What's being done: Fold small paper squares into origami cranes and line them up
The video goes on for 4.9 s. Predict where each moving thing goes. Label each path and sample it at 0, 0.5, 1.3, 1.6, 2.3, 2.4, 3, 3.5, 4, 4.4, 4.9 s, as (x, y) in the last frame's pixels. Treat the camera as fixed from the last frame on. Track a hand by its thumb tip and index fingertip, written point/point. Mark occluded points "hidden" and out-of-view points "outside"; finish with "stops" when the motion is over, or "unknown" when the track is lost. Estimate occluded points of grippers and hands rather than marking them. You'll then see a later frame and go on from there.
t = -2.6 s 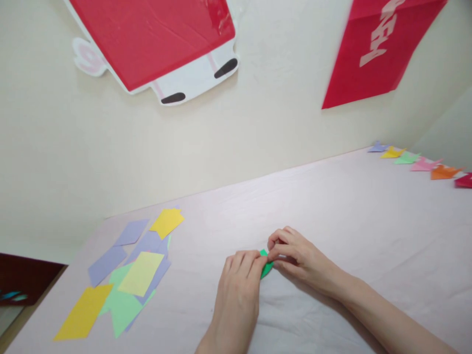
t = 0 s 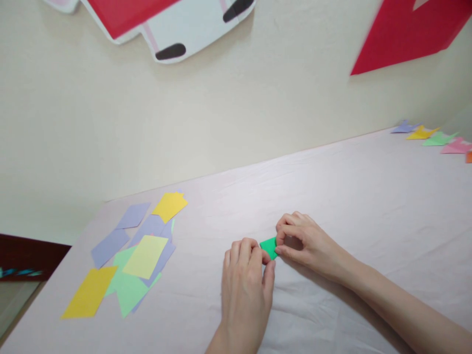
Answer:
left hand: (266, 260)/(270, 265) (265, 258)/(269, 263) (263, 258)/(270, 258) (264, 260)/(270, 257) (266, 258)/(279, 250) (266, 259)/(278, 250) (264, 267)/(278, 249) (263, 266)/(279, 250) (269, 257)/(273, 247) (273, 253)/(278, 255) (274, 257)/(281, 259)
right hand: (278, 245)/(280, 249) (276, 245)/(280, 250) (275, 246)/(278, 249) (276, 243)/(276, 245) (279, 250)/(275, 235) (278, 252)/(274, 235) (289, 241)/(277, 233) (281, 264)/(270, 236) (284, 243)/(280, 248) (281, 248)/(276, 250) (281, 248)/(277, 251)

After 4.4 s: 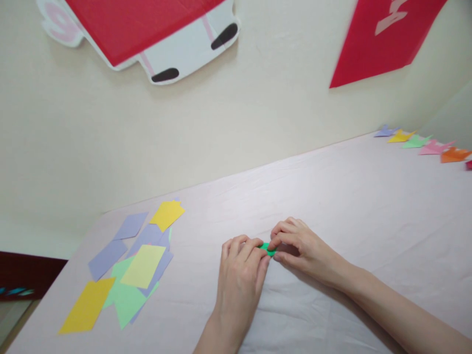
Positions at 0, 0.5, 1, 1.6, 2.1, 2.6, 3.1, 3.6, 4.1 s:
left hand: (266, 255)/(271, 258) (268, 260)/(274, 262) (260, 250)/(263, 258) (258, 252)/(261, 259) (258, 253)/(261, 258) (258, 253)/(264, 255) (256, 253)/(265, 249) stops

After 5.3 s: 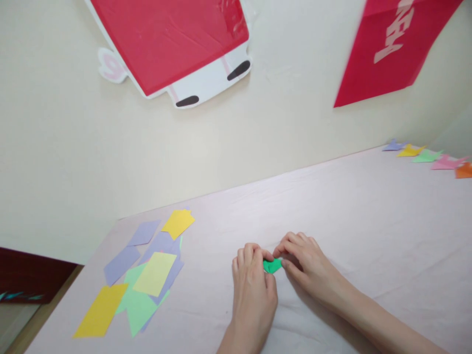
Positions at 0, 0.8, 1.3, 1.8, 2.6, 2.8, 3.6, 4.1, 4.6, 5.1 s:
bright green folded origami paper: (272, 265) (275, 254) (273, 255) (272, 253) (276, 256) (276, 259) (261, 278) (259, 273) (269, 254) (268, 261)
left hand: (261, 278)/(275, 265) (278, 257)/(277, 254) (272, 251)/(272, 258) (264, 249)/(266, 253) (274, 260)/(274, 252) (271, 260)/(275, 259) (275, 264)/(275, 254) (243, 248)/(247, 237) (263, 254)/(262, 250) (268, 262)/(269, 256)
right hand: (286, 259)/(275, 260) (282, 257)/(288, 268) (279, 255)/(289, 272) (278, 258)/(283, 274) (283, 255)/(278, 259) (281, 258)/(278, 264) (282, 257)/(281, 266) (266, 270)/(253, 262) (273, 253)/(274, 258) (273, 256)/(273, 263)

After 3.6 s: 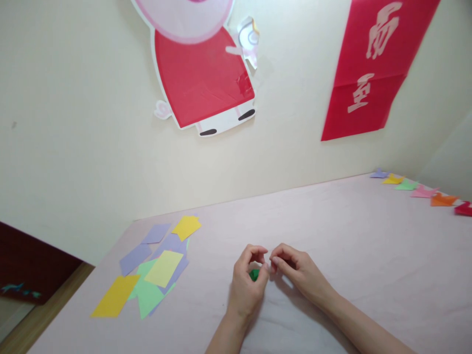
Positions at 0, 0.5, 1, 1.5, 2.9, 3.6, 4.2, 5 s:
bright green folded origami paper: (254, 274) (253, 271) (262, 254) (261, 259) (267, 263) (268, 261) (273, 261) (269, 261)
left hand: (266, 263)/(267, 255) (241, 248)/(245, 240) (257, 254)/(257, 252) (261, 261)/(262, 257) (255, 267)/(272, 260) (263, 263)/(269, 266) (268, 257)/(272, 260) (265, 257)/(268, 257)
right hand: (272, 257)/(271, 266) (259, 270)/(248, 263) (266, 255)/(266, 260) (265, 256)/(265, 264) (276, 263)/(268, 265) (275, 262)/(271, 267) (281, 253)/(273, 253) (272, 255)/(273, 257)

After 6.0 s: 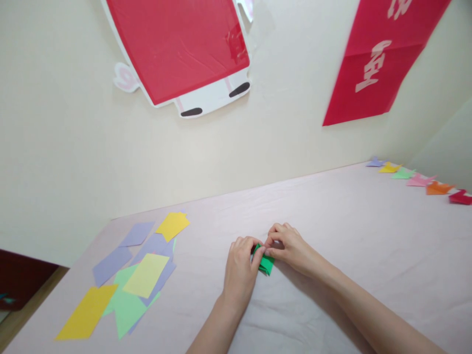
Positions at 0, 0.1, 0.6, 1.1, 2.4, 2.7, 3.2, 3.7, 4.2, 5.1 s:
bright green folded origami paper: (264, 261) (264, 261) (261, 243) (263, 247) (261, 248) (261, 250) (257, 243) (261, 255) (256, 251) (255, 250)
left hand: (262, 247)/(264, 251) (261, 246)/(264, 252) (257, 237)/(249, 227) (270, 250)/(272, 245) (264, 239)/(265, 245) (274, 245)/(270, 250) (258, 241)/(259, 242) (251, 267)/(265, 254) (255, 260)/(259, 254) (257, 260)/(258, 259)
right hand: (263, 249)/(265, 252) (264, 249)/(267, 253) (266, 237)/(270, 243) (265, 243)/(259, 246) (266, 234)/(272, 243) (267, 237)/(273, 244) (274, 223)/(277, 232) (275, 248)/(263, 249) (265, 250)/(263, 254) (260, 247)/(261, 254)

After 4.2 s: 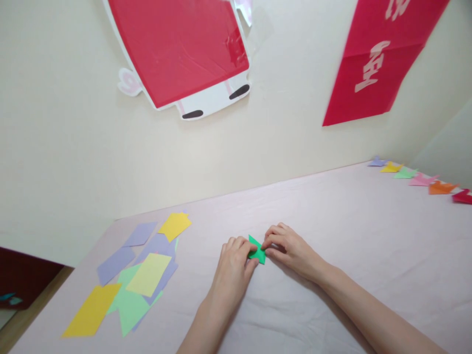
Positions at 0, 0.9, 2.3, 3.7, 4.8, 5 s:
bright green folded origami paper: (257, 251) (256, 250) (259, 257) (258, 237) (268, 247) (266, 242)
left hand: (256, 260)/(260, 254) (257, 260)/(259, 259) (256, 243)/(261, 251) (266, 242)/(268, 237) (272, 248)/(276, 253) (268, 242)/(270, 253)
right hand: (265, 250)/(263, 253) (260, 247)/(261, 254) (263, 249)/(262, 247) (266, 238)/(270, 244) (266, 243)/(261, 247) (265, 241)/(263, 238)

